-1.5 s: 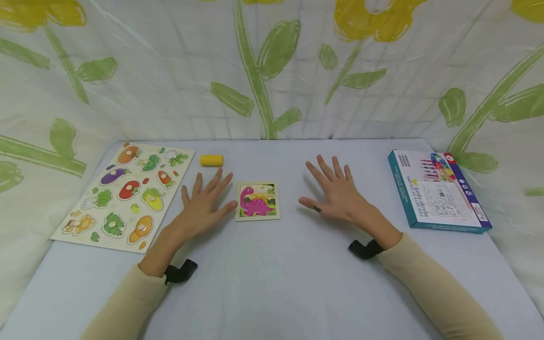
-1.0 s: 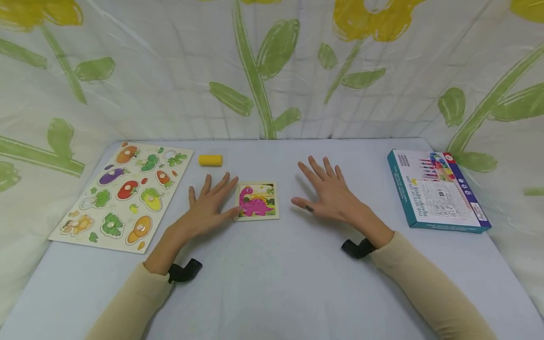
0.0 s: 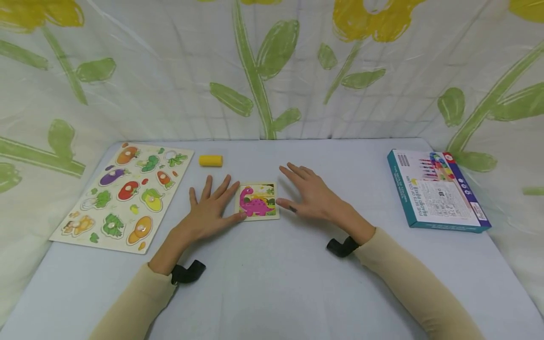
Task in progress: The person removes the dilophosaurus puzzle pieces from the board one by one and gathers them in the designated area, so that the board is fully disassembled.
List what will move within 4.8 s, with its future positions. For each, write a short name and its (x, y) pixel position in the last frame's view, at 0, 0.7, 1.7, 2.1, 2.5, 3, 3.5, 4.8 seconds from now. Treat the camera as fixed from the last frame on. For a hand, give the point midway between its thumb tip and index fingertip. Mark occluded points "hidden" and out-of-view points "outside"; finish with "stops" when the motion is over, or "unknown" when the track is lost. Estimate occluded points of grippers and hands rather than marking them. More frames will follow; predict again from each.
right hand: (276, 184) (256, 188) (244, 189) stops

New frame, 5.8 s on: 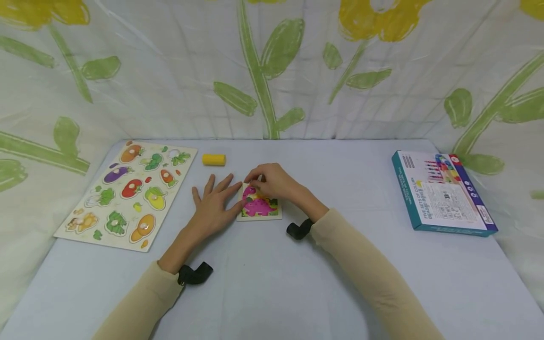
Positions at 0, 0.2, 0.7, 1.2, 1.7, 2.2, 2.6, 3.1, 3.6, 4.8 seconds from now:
puzzle piece with pink dinosaur head: (249, 190) (249, 190) (257, 188) (276, 188) (290, 190) (290, 190) (290, 190) (291, 189) (290, 190) hidden
right hand: (244, 184) (245, 183) (255, 181) (274, 182) (287, 185) (287, 185) (287, 183) (287, 183) (286, 183) (252, 193)

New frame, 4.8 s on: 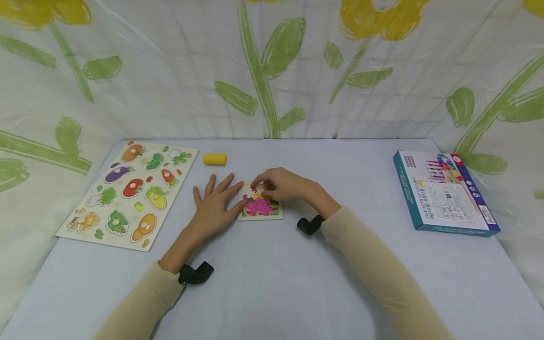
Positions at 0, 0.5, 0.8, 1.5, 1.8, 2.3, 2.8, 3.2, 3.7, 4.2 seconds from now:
pale puzzle piece with pink spot: (260, 189) (260, 188) (260, 189) (259, 187) (260, 188) (259, 188) (265, 186) (284, 187) (304, 188) (306, 188)
right hand: (253, 193) (253, 193) (253, 193) (253, 191) (254, 188) (255, 184) (263, 180) (280, 182) (301, 183) (302, 184)

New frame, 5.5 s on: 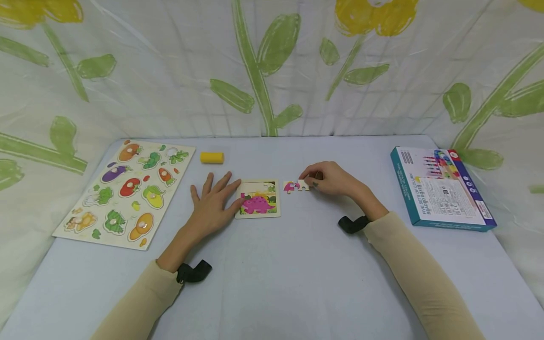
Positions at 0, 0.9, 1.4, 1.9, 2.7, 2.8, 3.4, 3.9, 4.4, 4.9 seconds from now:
puzzle piece with green foliage: (270, 187) (270, 187) (270, 187) (271, 187) (269, 185) (268, 185) (268, 186) (276, 186) (292, 184) (309, 186)
right hand: (300, 181) (282, 184) (263, 193) (263, 194) (262, 190) (262, 186) (263, 182) (270, 179) (290, 178) (307, 180)

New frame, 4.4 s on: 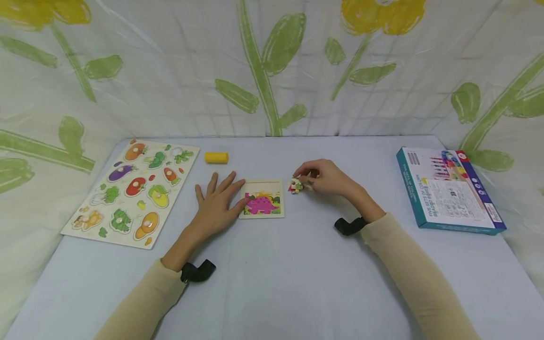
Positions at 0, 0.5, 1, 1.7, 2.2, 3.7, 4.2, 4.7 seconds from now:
puzzle piece with green foliage: (297, 184) (313, 187) (324, 186) (323, 187) (322, 187) hidden hidden (322, 187)
right hand: (294, 179) (311, 180) (321, 181) (320, 181) (317, 189) (299, 187) (269, 193) (254, 198)

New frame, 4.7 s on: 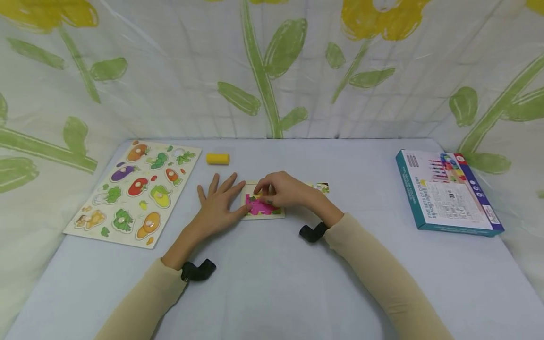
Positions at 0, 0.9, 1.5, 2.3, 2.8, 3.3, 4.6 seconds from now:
pink and green puzzle piece: (251, 199) (251, 199) (251, 199) (251, 199) (251, 199) (254, 196) (293, 200)
right hand: (255, 199) (255, 199) (254, 199) (252, 196) (251, 196) (254, 191) (294, 198)

